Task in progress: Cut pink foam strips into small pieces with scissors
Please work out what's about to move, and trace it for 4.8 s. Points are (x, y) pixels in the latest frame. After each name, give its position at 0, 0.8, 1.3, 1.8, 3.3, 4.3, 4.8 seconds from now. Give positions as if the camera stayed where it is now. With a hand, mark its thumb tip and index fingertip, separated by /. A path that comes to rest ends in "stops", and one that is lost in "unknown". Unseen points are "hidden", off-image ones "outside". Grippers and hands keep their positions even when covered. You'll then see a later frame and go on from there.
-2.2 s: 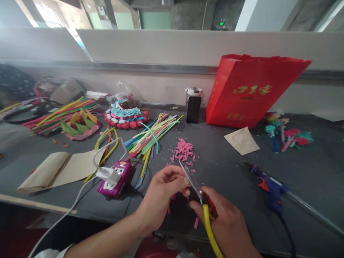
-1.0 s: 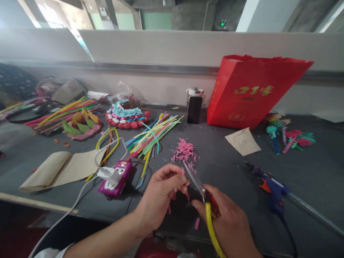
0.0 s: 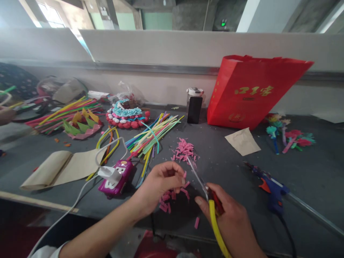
yellow-handled scissors: (211, 201) (222, 198) (217, 199) (212, 204) (206, 204) stops
small pink foam strip: hidden hidden (189, 187) (189, 173) (185, 171) stops
left hand: (187, 182)/(184, 179) (185, 186)/(188, 187) (183, 191)/(186, 194) (186, 174)/(186, 179) (185, 173)/(182, 172) (187, 176)/(184, 179) (186, 174)/(184, 177)
right hand: (199, 199)/(204, 190) (208, 193)/(211, 185) (204, 196)/(208, 186) (201, 200)/(204, 190) (201, 199)/(201, 187) (201, 203)/(199, 192) (197, 203)/(200, 194)

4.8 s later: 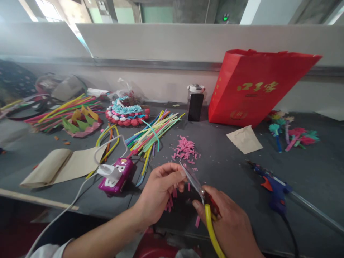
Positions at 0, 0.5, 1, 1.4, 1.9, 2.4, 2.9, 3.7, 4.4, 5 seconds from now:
yellow-handled scissors: (207, 204) (207, 205) (208, 206) (212, 203) (215, 200) (219, 203) (219, 204) (206, 208) stops
small pink foam strip: (185, 172) (185, 172) (186, 172) (183, 170) (196, 189) hidden hidden (184, 172) stops
left hand: (187, 172)/(185, 176) (187, 174)/(185, 177) (187, 174)/(184, 175) (185, 173)/(183, 173) (191, 193)/(192, 197) (197, 203)/(197, 206) (197, 200)/(198, 204) (186, 174)/(185, 177) stops
right hand: (198, 202)/(201, 193) (199, 202)/(200, 194) (198, 203)/(198, 198) (200, 200)/(201, 195) (199, 198)/(199, 200) (203, 197)/(202, 201) (203, 197)/(204, 204) (195, 208)/(199, 194) (195, 204)/(198, 194) (194, 205)/(197, 195)

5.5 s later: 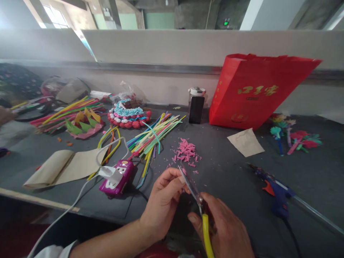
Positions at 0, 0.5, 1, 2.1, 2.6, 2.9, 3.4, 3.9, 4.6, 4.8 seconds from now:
small pink foam strip: (184, 175) (185, 176) (186, 176) (186, 177) (191, 185) (192, 188) (191, 187) (192, 188) (192, 189) (194, 191)
left hand: (186, 177)/(182, 181) (184, 177)/(183, 181) (188, 180)/(186, 183) (187, 180)/(185, 185) (192, 187)/(189, 192) (193, 190)/(190, 194) (193, 190)/(189, 194) (194, 191)/(191, 196) (193, 190)/(189, 196) (195, 193)/(192, 197)
right hand: (192, 215)/(198, 198) (193, 211)/(199, 197) (194, 212)/(198, 197) (193, 214)/(197, 198) (196, 214)/(198, 199) (194, 216)/(197, 198) (194, 216)/(196, 194) (190, 216)/(195, 206) (191, 214)/(194, 207) (190, 216)/(194, 209)

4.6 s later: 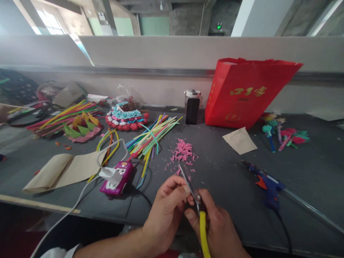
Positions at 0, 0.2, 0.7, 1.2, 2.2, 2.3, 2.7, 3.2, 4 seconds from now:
yellow-handled scissors: (202, 210) (203, 210) (205, 209) (217, 204) (220, 201) (220, 201) (215, 201) (201, 207) (202, 207)
small pink foam strip: (189, 185) (190, 186) (191, 185) (189, 181) (199, 195) (199, 196) (196, 190) (183, 175) (188, 181)
left hand: (190, 186)/(187, 191) (192, 188)/(189, 192) (192, 188)/(190, 191) (190, 183)/(186, 185) (198, 191)/(199, 195) (201, 195)/(200, 199) (197, 193)/(193, 196) (183, 176)/(181, 179) (188, 183)/(186, 187)
right hand: (189, 209)/(192, 203) (188, 211)/(192, 204) (190, 208)/(194, 206) (200, 197)/(200, 199) unknown

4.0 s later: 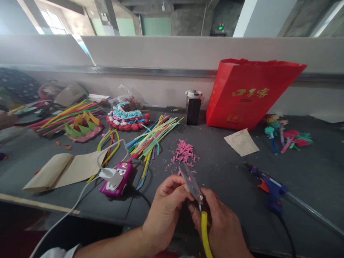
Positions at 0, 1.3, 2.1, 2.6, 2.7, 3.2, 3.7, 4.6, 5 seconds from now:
yellow-handled scissors: (203, 210) (202, 211) (202, 210) (207, 206) (204, 208) (202, 210) (203, 211) (213, 198) (218, 201)
left hand: (189, 186)/(187, 189) (190, 188)/(188, 189) (191, 188)/(187, 191) (189, 183)/(188, 187) (188, 182)/(187, 186) (189, 186)/(186, 189) (190, 185)/(188, 189) (189, 191)/(186, 193) (194, 199)/(196, 204)
right hand: (194, 204)/(196, 197) (191, 207)/(196, 194) (191, 207)/(195, 199) (194, 203)/(196, 201) (193, 205)/(196, 198) (191, 207)/(195, 197) (192, 207)/(194, 205) (198, 194)/(203, 195) (202, 194)/(201, 195)

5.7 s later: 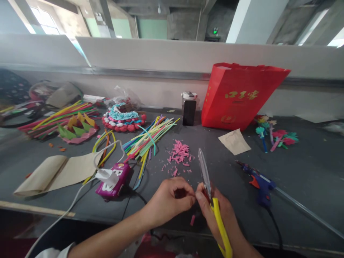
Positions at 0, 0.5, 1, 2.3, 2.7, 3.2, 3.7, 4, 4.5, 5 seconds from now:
yellow-handled scissors: (213, 200) (202, 205) (200, 207) (199, 206) (199, 207) (198, 209) (199, 210) (205, 205) (212, 204) (218, 201)
small pink foam strip: (195, 196) (181, 171) (184, 177) (185, 181) (181, 175) (179, 172) (178, 171) (177, 170) (186, 183) (195, 197)
left hand: (195, 200)/(196, 202) (181, 176)/(179, 177) (186, 183)/(184, 185) (186, 183)/(183, 186) (182, 176)/(181, 181) (180, 175)/(178, 178) (179, 174)/(178, 177) (178, 175)/(177, 176) (188, 200)/(190, 207) (192, 194)/(193, 198)
right hand: (198, 191)/(196, 194) (188, 204)/(195, 191) (187, 205)/(193, 195) (186, 205)/(191, 202) (185, 208)/(192, 202) (185, 209)/(191, 204) (186, 208)/(190, 206) (190, 202)/(195, 204) (197, 196)/(194, 198) (200, 192)/(198, 196)

